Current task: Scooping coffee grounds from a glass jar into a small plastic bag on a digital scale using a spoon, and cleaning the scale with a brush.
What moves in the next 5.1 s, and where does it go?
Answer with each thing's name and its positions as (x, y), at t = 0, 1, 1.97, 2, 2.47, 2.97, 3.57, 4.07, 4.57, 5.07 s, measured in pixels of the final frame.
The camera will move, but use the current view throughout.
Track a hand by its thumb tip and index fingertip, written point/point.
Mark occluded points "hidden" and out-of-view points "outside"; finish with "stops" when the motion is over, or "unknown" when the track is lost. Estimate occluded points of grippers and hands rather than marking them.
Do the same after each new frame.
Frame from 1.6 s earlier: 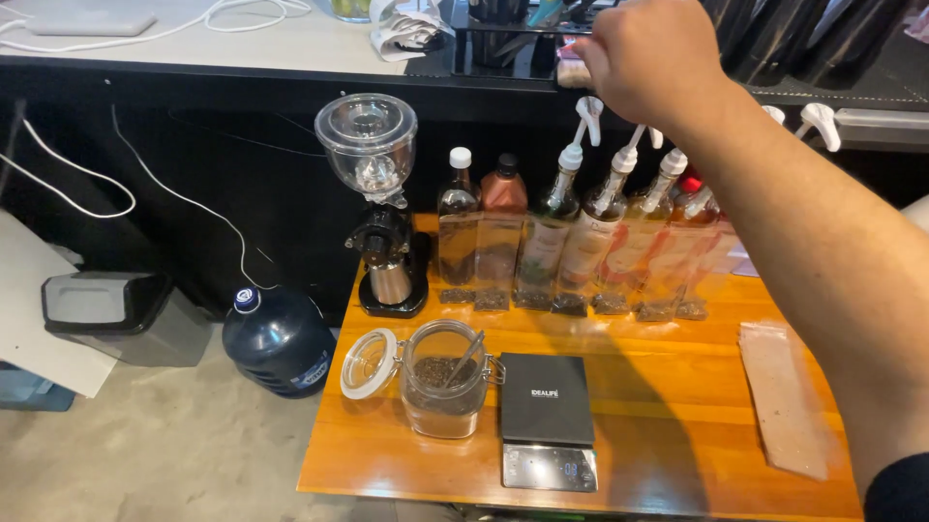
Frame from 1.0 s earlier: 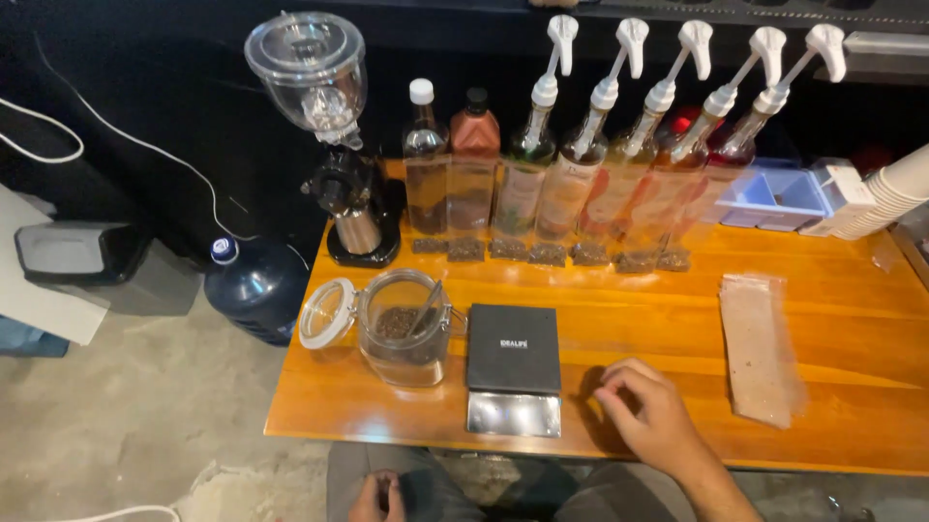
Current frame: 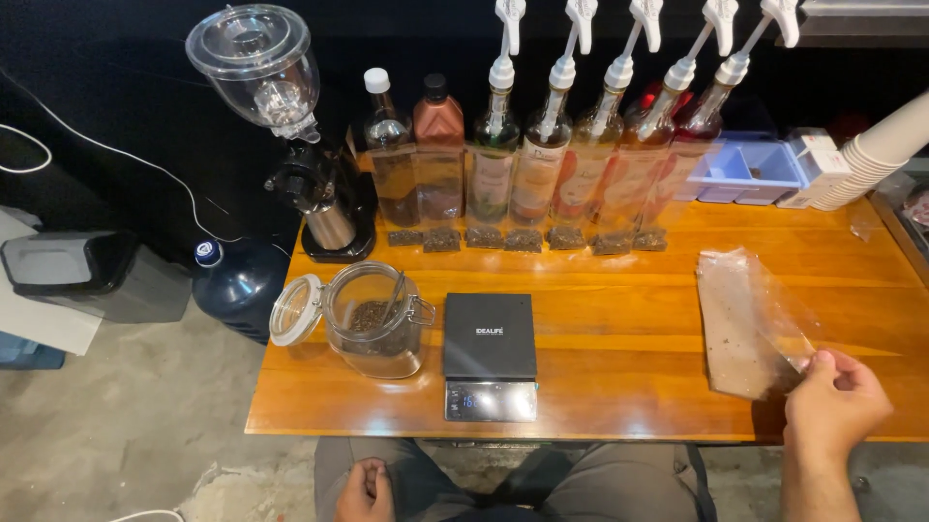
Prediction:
small clear plastic bag: (777, 322) (354, 507) (320, 498) (322, 496) (334, 497) (335, 487) (339, 498) (340, 499) (341, 488) (257, 518)
left hand: (381, 471)/(386, 471) (332, 464)/(349, 438) (348, 457)/(350, 446) (348, 457)/(351, 443) (353, 451)/(359, 438) (363, 451)/(364, 437) (364, 454)/(373, 435) (372, 452)/(387, 450) (383, 455)/(388, 450) (352, 472)/(343, 473)
right hand: (827, 354)/(821, 355) (416, 494)/(419, 493) (419, 485)/(428, 494) (420, 483)/(428, 492) (424, 479)/(427, 492) (419, 502)/(423, 502) (421, 494)/(424, 502) (423, 505)/(434, 506) (421, 506)/(426, 504) (461, 336)/(465, 316)

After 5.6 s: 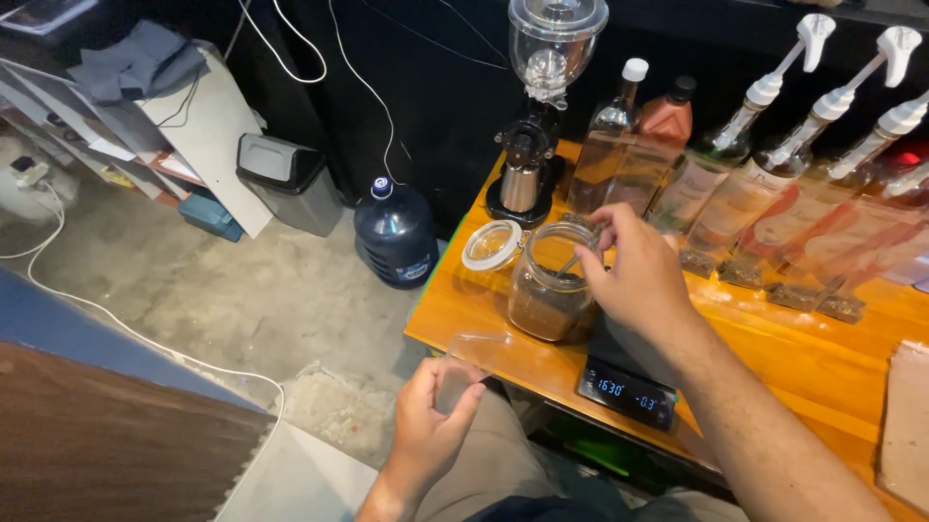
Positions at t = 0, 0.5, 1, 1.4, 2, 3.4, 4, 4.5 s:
small clear plastic bag: (462, 377) (455, 366) (455, 361) (456, 332) (506, 303) (524, 348) (507, 348) (500, 346)
long metal spoon: (576, 257) (559, 268) (571, 263) (607, 255) (650, 216) (574, 258) (565, 265) (600, 247)
left hand: (478, 383)/(470, 379) (471, 376)/(466, 372) (468, 369)/(462, 364) (467, 342)/(460, 338) (527, 330)/(518, 322) (510, 320)/(545, 313) (490, 330)/(524, 314) (516, 348)/(521, 318)
right hand: (584, 251)/(595, 230) (556, 249)/(557, 265) (578, 233)/(571, 259) (659, 228)/(631, 237) (729, 201)/(700, 199) (626, 197)/(603, 219) (571, 241)/(579, 268) (646, 213)/(622, 226)

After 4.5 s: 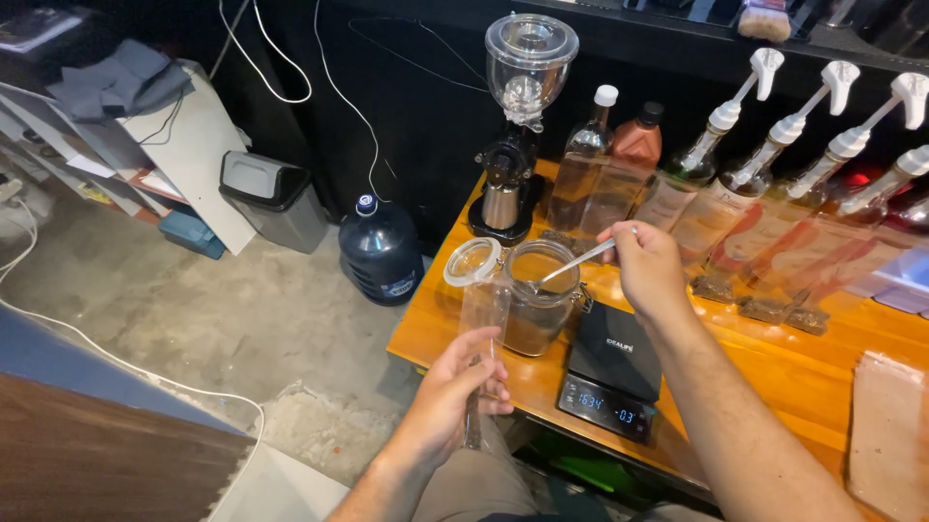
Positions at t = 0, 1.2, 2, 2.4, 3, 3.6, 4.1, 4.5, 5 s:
small clear plastic bag: (479, 360) (489, 361) (496, 374) (505, 382) (502, 383) (476, 374) (479, 373) (485, 373) (489, 371)
long metal spoon: (576, 261) (577, 257) (551, 290) (540, 313) (561, 291) (544, 265) (555, 266) (586, 258) (603, 255)
left hand: (494, 361)/(500, 331) (506, 366)/(507, 336) (479, 347)/(519, 340) (487, 357)/(531, 348) (498, 367)/(533, 356) (465, 361)/(499, 345) (471, 361)/(502, 345) (478, 358)/(507, 342) (482, 356)/(511, 340)
right hand: (618, 229)/(596, 241) (633, 231)/(609, 234) (580, 242)/(563, 265) (559, 270)/(549, 295) (610, 220)/(600, 243) (561, 241)/(552, 248) (587, 231)/(567, 247) (640, 237)/(616, 239) (661, 239)/(637, 236)

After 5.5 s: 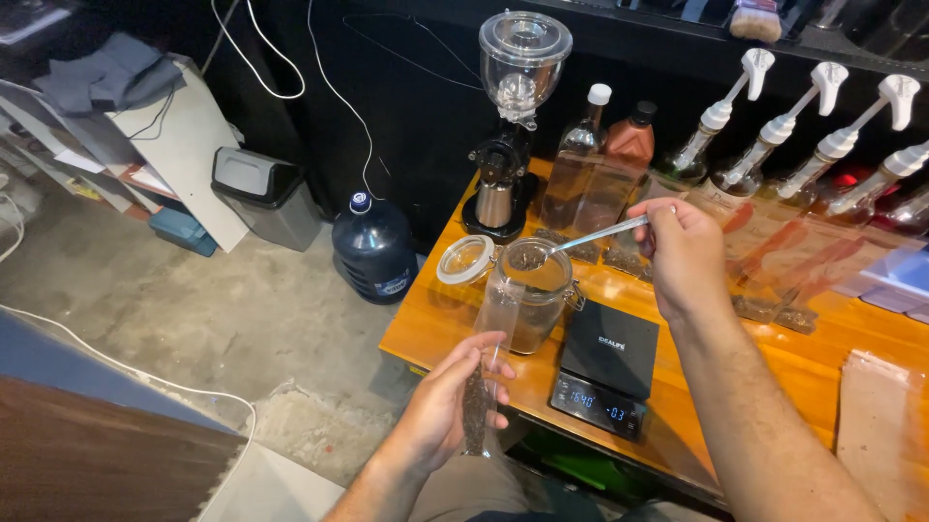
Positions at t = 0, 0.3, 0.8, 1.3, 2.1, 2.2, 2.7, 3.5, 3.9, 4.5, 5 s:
small clear plastic bag: (486, 368) (485, 369) (486, 373) (488, 374) (481, 371) (479, 371) (478, 368) (486, 372) (482, 370) (547, 404) (681, 405)
long metal spoon: (595, 235) (573, 260) (557, 281) (546, 283) (551, 270) (548, 277) (591, 254) (574, 261) (594, 238) hidden hidden
left hand: (477, 351)/(503, 336) (474, 352)/(500, 336) (478, 353)/(508, 343) (478, 354)/(509, 341) (464, 348)/(499, 338) (462, 347)/(496, 338) (463, 346)/(494, 337) (472, 350)/(504, 340) (467, 348)/(500, 339) (536, 374)/(570, 376) (605, 406)/(638, 423)
right hand: (654, 216)/(630, 213) (628, 234)/(604, 237) (596, 238)/(576, 256) (601, 231)/(579, 246) (563, 247)/(554, 259) (550, 258)/(546, 275) (645, 227)/(626, 230) (632, 226)/(614, 234) (653, 214)/(631, 220) (577, 362)/(575, 369) (723, 383)/(724, 391)

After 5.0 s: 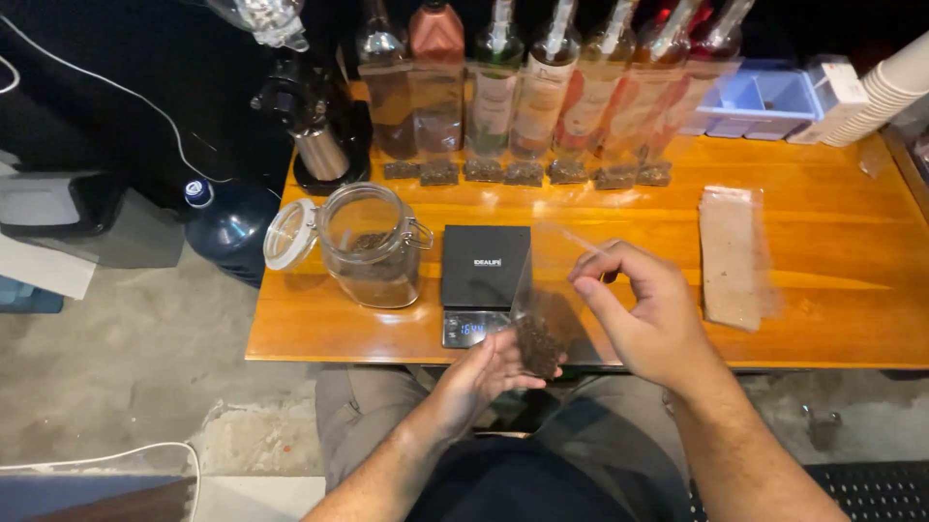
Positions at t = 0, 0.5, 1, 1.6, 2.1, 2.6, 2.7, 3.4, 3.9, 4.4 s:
small clear plastic bag: (559, 307) (557, 319) (567, 326) (552, 306) (542, 223) (528, 255) stops
left hand: (491, 336)/(533, 334) (536, 375)/(542, 348) (541, 377)/(539, 363) (499, 389)/(501, 372) (414, 422)/(406, 438) (407, 399)/(397, 377) (395, 388)/(383, 368) (314, 427)/(320, 426) (314, 433)/(315, 432) (327, 406)/(326, 411)
right hand: (579, 280)/(582, 287) (586, 309)/(593, 314) (591, 324)/(597, 330) (559, 294)/(545, 304) (552, 214)/(532, 213) (585, 248)/(570, 242) (611, 252)/(596, 243) (640, 276)/(630, 273) (623, 280)/(618, 276) (584, 257)/(577, 226)

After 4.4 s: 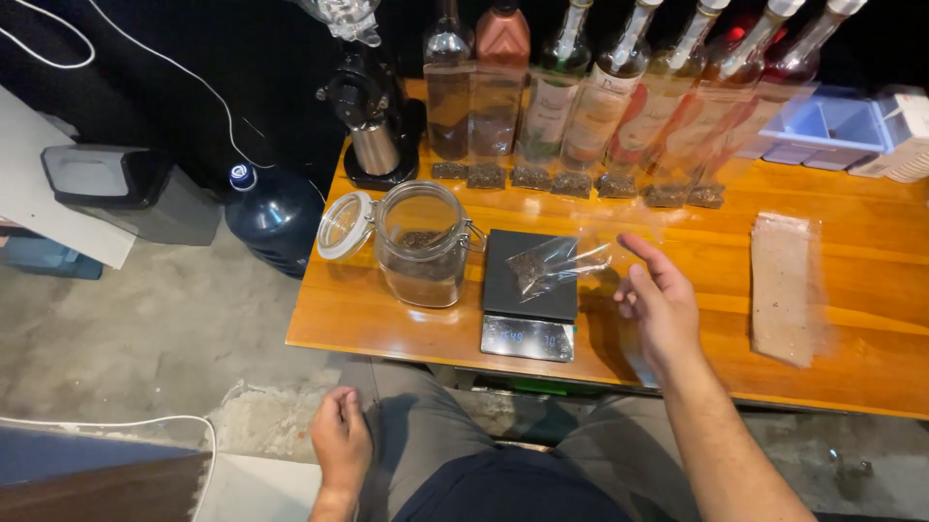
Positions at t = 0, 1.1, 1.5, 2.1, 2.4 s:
small clear plastic bag: (573, 261) (401, 369) (399, 361) (405, 352) (422, 350)
long metal spoon: hidden hidden hidden (508, 172) (510, 286)
left hand: (351, 397)/(350, 402) (398, 401)/(431, 386) (379, 386)/(421, 365) (415, 380)/(428, 384) (427, 382)/(435, 384)
right hand: (629, 271)/(624, 239) (429, 270)/(438, 249) (405, 228)/(426, 229) (577, 140)/(559, 144) (582, 255)/(558, 256)

